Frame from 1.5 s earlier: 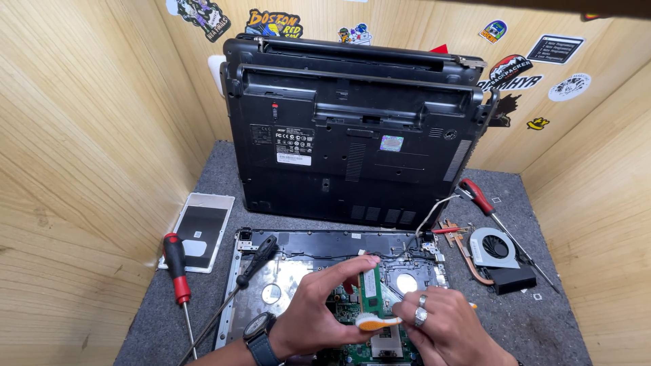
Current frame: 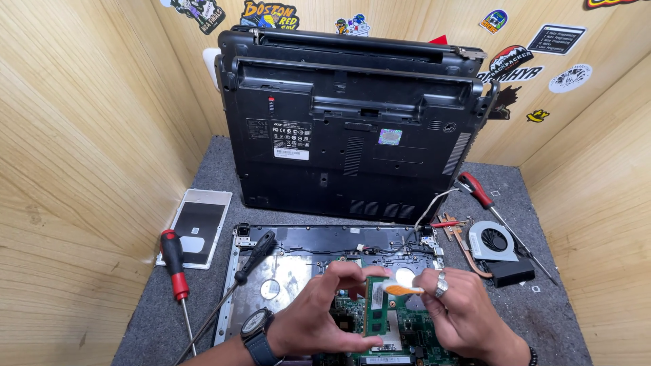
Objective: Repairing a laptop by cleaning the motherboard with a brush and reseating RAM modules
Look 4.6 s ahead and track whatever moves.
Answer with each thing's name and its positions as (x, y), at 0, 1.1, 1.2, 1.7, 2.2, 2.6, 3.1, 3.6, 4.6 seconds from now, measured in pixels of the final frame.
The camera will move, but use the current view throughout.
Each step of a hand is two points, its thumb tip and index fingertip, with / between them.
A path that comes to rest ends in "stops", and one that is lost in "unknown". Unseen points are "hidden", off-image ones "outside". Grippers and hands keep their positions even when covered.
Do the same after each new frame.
orange and white toothbrush: (417, 291) (410, 295) (413, 294) (410, 293) (405, 310) (408, 322) (412, 308) (418, 296) (400, 315)
left hand: (381, 345)/(366, 287) (385, 340)/(371, 276) (385, 339)/(370, 275) (384, 336)/(366, 271) (382, 337)/(369, 272) (376, 343)/(376, 280) (381, 345)/(383, 275) (372, 333)/(379, 271) (370, 332)/(377, 277)
right hand: (422, 294)/(417, 294) (411, 304)/(415, 311) (413, 300)/(416, 309) (410, 306)/(417, 312) (399, 312)/(408, 316) (404, 326)/(413, 326) (405, 316)/(415, 316) (403, 304)/(414, 305) (383, 320)/(403, 320)

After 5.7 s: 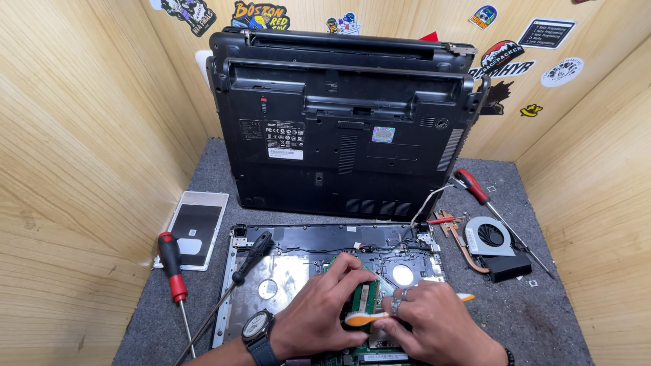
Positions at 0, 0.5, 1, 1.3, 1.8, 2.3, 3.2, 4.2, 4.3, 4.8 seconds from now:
orange and white toothbrush: (397, 312) (412, 292) (414, 293) (404, 308) (416, 288) (406, 294) (399, 311) (412, 299) (406, 314) (417, 307)
left hand: (365, 333)/(373, 279) (365, 334)/(372, 276) (368, 337)/(373, 276) (373, 337)/(373, 277) (369, 337)/(372, 275) (365, 333)/(368, 274) (379, 328)/(375, 269) (378, 338)/(378, 275) (374, 322)/(371, 262) (381, 347)/(379, 283)
right hand: (379, 318)/(399, 315) (391, 302)/(413, 305) (393, 303)/(403, 294) (384, 317)/(400, 313) (396, 298)/(413, 295) (383, 302)/(402, 300) (381, 320)/(401, 316) (394, 310)/(407, 306) (389, 324)/(401, 319) (403, 317)/(414, 313)

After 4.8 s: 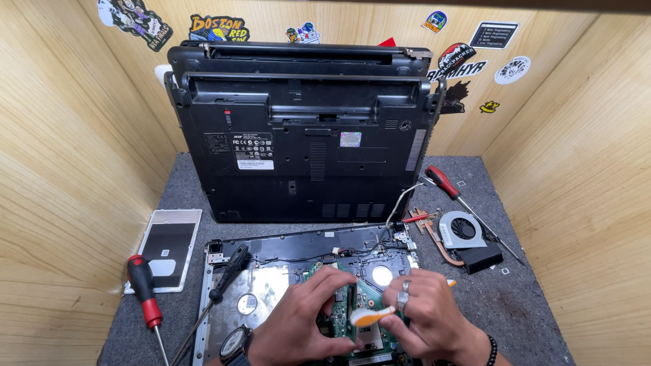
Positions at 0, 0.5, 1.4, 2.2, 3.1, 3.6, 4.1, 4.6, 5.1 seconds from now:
orange and white toothbrush: (396, 307) (394, 317) (393, 306) (397, 297) (406, 291) (398, 308) (407, 298) (400, 308) (405, 311)
left hand: (363, 351)/(358, 286) (363, 348)/(359, 283) (356, 326)/(354, 312) (351, 311)/(348, 309) (342, 299)/(336, 266) (338, 296)/(334, 276) (340, 294)/(333, 281) (339, 294)/(330, 284) (344, 306)/(325, 292)
right hand: (382, 319)/(394, 313) (383, 329)/(394, 321) (378, 316)/(389, 309) (383, 306)/(391, 299) (387, 303)/(403, 285) (378, 326)/(398, 311) (381, 311)/(407, 302) (378, 327)/(402, 314) (383, 335)/(410, 313)

